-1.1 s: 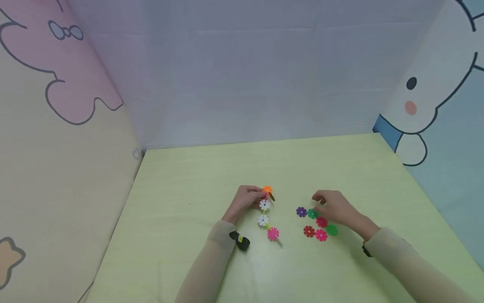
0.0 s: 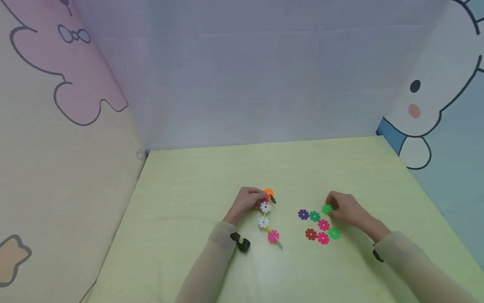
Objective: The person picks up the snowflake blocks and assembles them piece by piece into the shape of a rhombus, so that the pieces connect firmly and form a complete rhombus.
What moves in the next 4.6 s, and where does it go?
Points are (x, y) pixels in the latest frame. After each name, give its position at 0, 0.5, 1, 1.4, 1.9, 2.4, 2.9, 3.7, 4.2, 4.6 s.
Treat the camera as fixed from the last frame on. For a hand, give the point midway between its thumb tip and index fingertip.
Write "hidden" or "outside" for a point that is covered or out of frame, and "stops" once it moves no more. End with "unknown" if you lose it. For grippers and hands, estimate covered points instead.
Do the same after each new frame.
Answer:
light green snowflake block: (327, 209) (305, 205) (286, 208) (280, 208) (279, 209) (278, 208) (278, 207) (276, 209) stops
right hand: (325, 210) (304, 203) (285, 206) (280, 207) (279, 207) (279, 207) (278, 206) stops

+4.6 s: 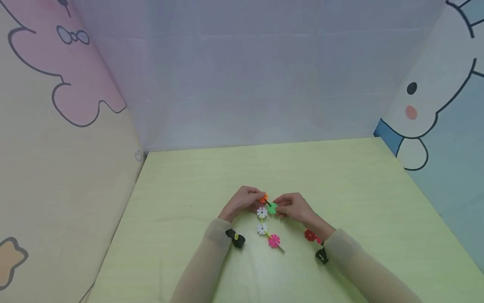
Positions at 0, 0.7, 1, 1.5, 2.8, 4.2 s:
light green snowflake block: (272, 208) (266, 207) (263, 207) (259, 211) (255, 205) (262, 205)
purple snowflake block: hidden hidden hidden hidden (302, 210) (272, 200)
left hand: (264, 197) (262, 199) (259, 204) (255, 209) (251, 204) (257, 204)
right hand: (273, 207) (268, 204) (264, 204) (260, 205) (301, 211) (273, 199)

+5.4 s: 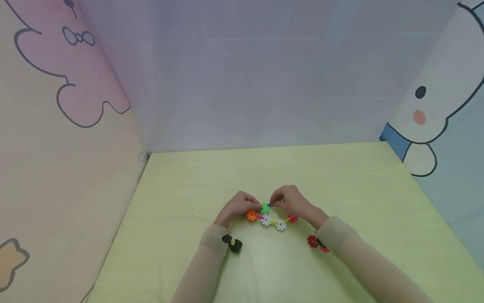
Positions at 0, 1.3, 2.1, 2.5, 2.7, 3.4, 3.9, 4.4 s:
right hand: (270, 204) (268, 203) (282, 199) (303, 207) (308, 214) (314, 219) (314, 218) (314, 215)

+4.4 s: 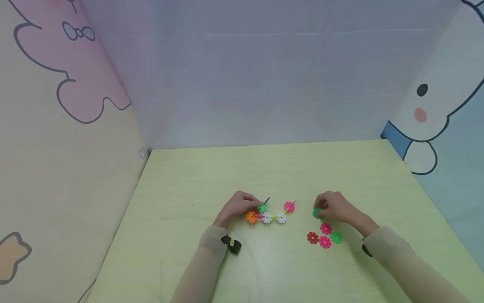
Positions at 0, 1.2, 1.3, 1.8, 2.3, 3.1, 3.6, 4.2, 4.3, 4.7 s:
teal green snowflake block: (317, 212) (277, 194) (275, 194) (273, 195) (271, 197) stops
right hand: (313, 213) (276, 190) (275, 191) (273, 193) (272, 194) stops

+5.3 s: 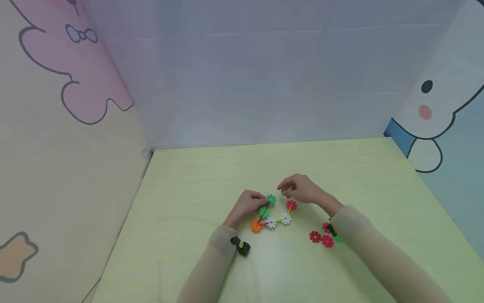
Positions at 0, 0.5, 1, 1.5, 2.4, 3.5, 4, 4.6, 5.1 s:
pink snowflake block: (327, 227) (327, 227) (327, 227) (327, 227) (327, 224) (312, 199) (286, 189) (279, 192) (278, 194)
right hand: (279, 192) (297, 197) (315, 209) (321, 223) (324, 225) (310, 200) (286, 188) (279, 191) (277, 193)

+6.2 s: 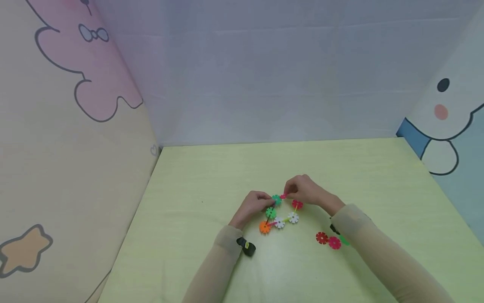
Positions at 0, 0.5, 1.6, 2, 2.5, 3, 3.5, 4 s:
right hand: (285, 197) (282, 199) (280, 198) (280, 197) (282, 192) (315, 203) (338, 225) (341, 233)

